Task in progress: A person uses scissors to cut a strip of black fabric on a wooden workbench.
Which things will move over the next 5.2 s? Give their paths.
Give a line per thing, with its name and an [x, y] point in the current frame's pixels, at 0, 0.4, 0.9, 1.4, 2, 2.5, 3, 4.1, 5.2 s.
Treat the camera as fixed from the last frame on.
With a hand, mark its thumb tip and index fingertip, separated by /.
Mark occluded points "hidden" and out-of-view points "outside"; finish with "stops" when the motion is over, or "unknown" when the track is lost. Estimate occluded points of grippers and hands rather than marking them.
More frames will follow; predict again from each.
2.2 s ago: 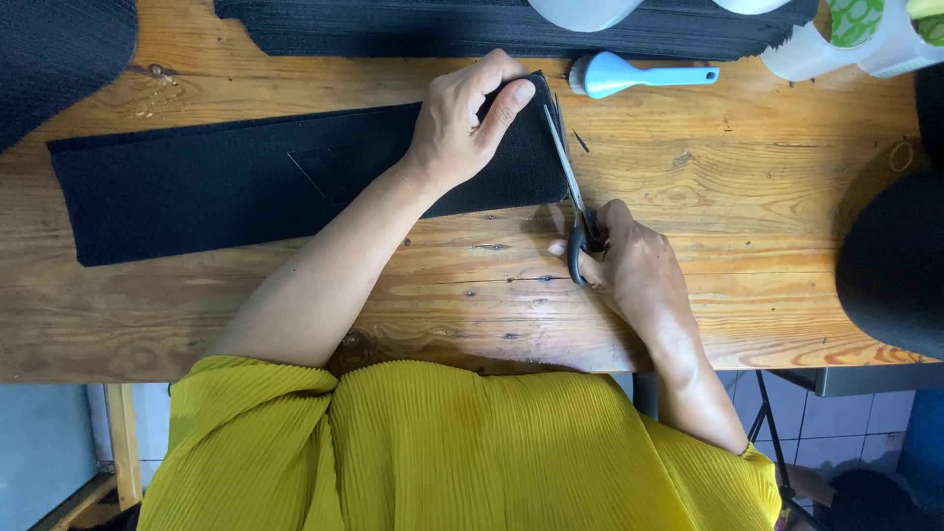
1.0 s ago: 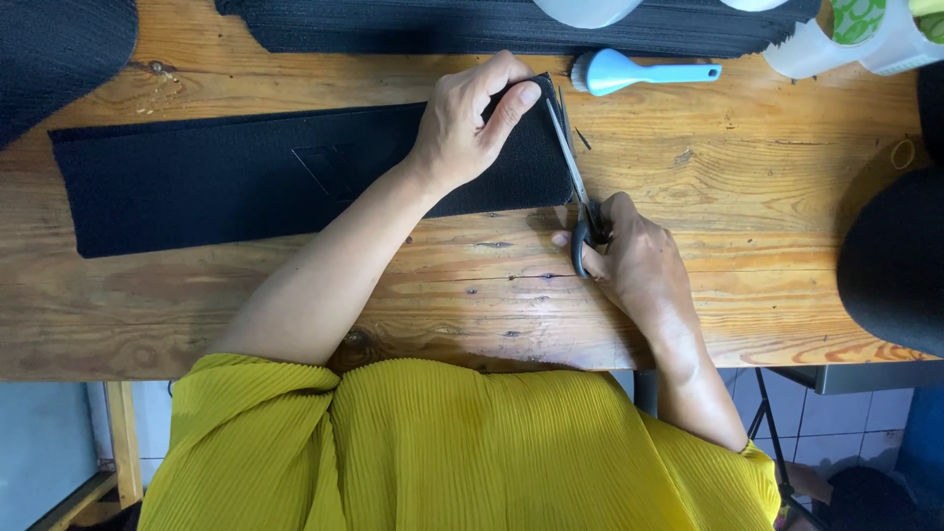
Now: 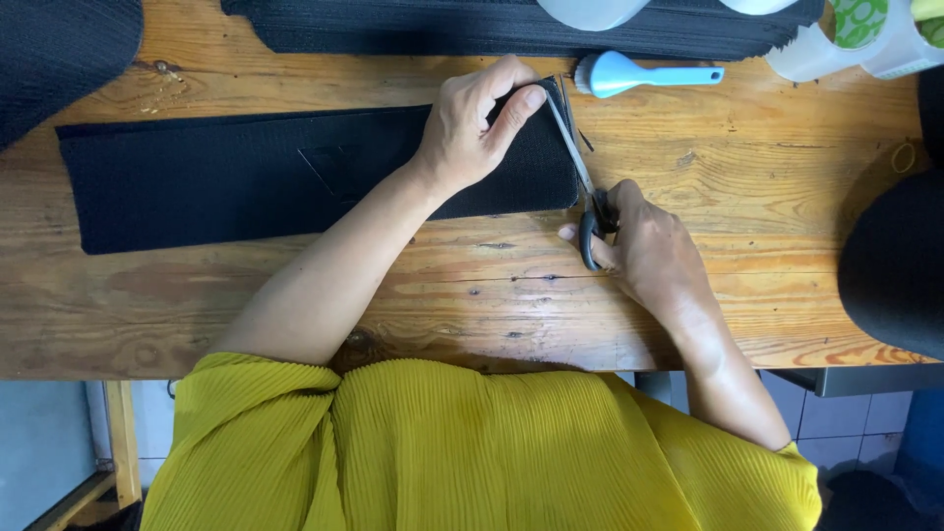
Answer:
black-handled scissors: [588, 187] [583, 178] [582, 182] [584, 181] [584, 178] [584, 170] [587, 170] [589, 167] [590, 158]
left hand: [538, 93]/[530, 104] [529, 81]/[527, 91] [533, 90]/[529, 101] [538, 97]/[531, 107] [534, 94]/[527, 108] [534, 95]/[533, 108] [534, 95]/[530, 107] [538, 105]/[534, 115] [546, 117]/[540, 125]
right hand: [566, 231]/[609, 216] [562, 225]/[611, 208] [561, 226]/[609, 215] [558, 224]/[612, 214] [565, 218]/[616, 211] [583, 216]/[611, 198] [591, 216]/[616, 201] [594, 213]/[617, 197] [602, 189]/[619, 190]

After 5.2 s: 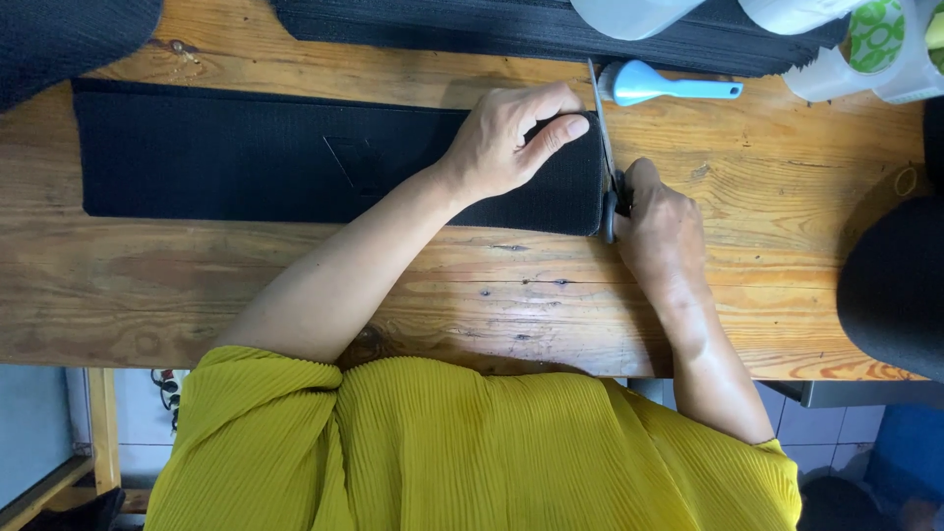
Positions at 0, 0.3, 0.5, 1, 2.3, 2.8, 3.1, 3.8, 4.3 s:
black fabric strip: [341, 164] [343, 161] [343, 160] [342, 161] [344, 162] [360, 173] [366, 181] [335, 211] [328, 205]
black-handled scissors: [609, 165] [645, 162] [633, 170] [626, 169] [686, 169] [696, 185] [689, 175] [669, 203] [669, 203]
left hand: [580, 124]/[569, 130] [582, 122]/[572, 124] [584, 123]/[582, 121] [584, 121]/[584, 111] [588, 119]/[587, 121] [607, 145]/[600, 146] [620, 157]/[607, 154] [580, 185]/[583, 180] [564, 155]/[566, 149]
right hand: [619, 197]/[636, 198] [608, 211]/[645, 198] [603, 223]/[641, 199] [607, 217]/[634, 205] [644, 214]/[683, 220] [702, 216]/[744, 199] [707, 203]/[723, 162] [635, 164]/[634, 162] [609, 219]/[618, 210]

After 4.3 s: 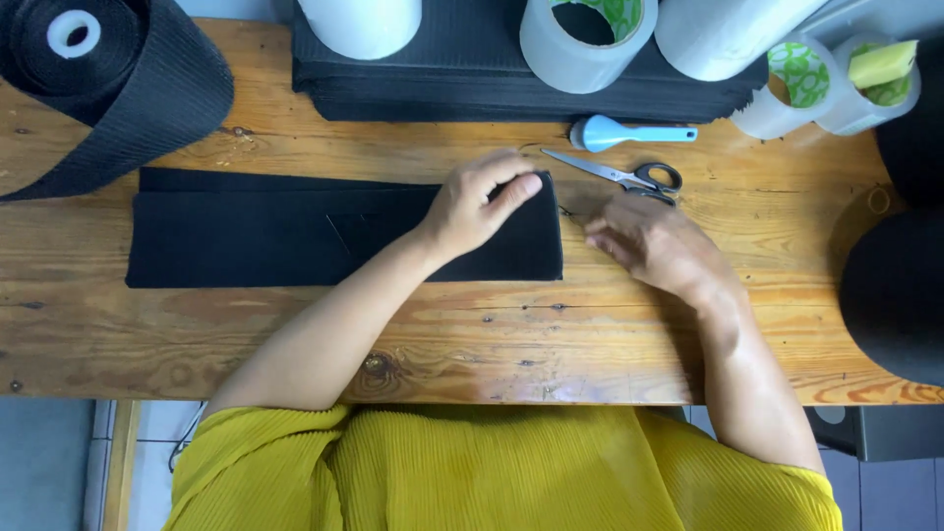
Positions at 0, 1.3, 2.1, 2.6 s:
black fabric strip: [348, 230] [329, 231] stops
left hand: [539, 181]/[541, 178] [490, 133]/[496, 151] [495, 138]/[502, 153] [509, 151]/[518, 158]
right hand: [591, 241]/[597, 233] [526, 293]/[521, 227] [557, 372]/[560, 283] [631, 331]/[606, 337]

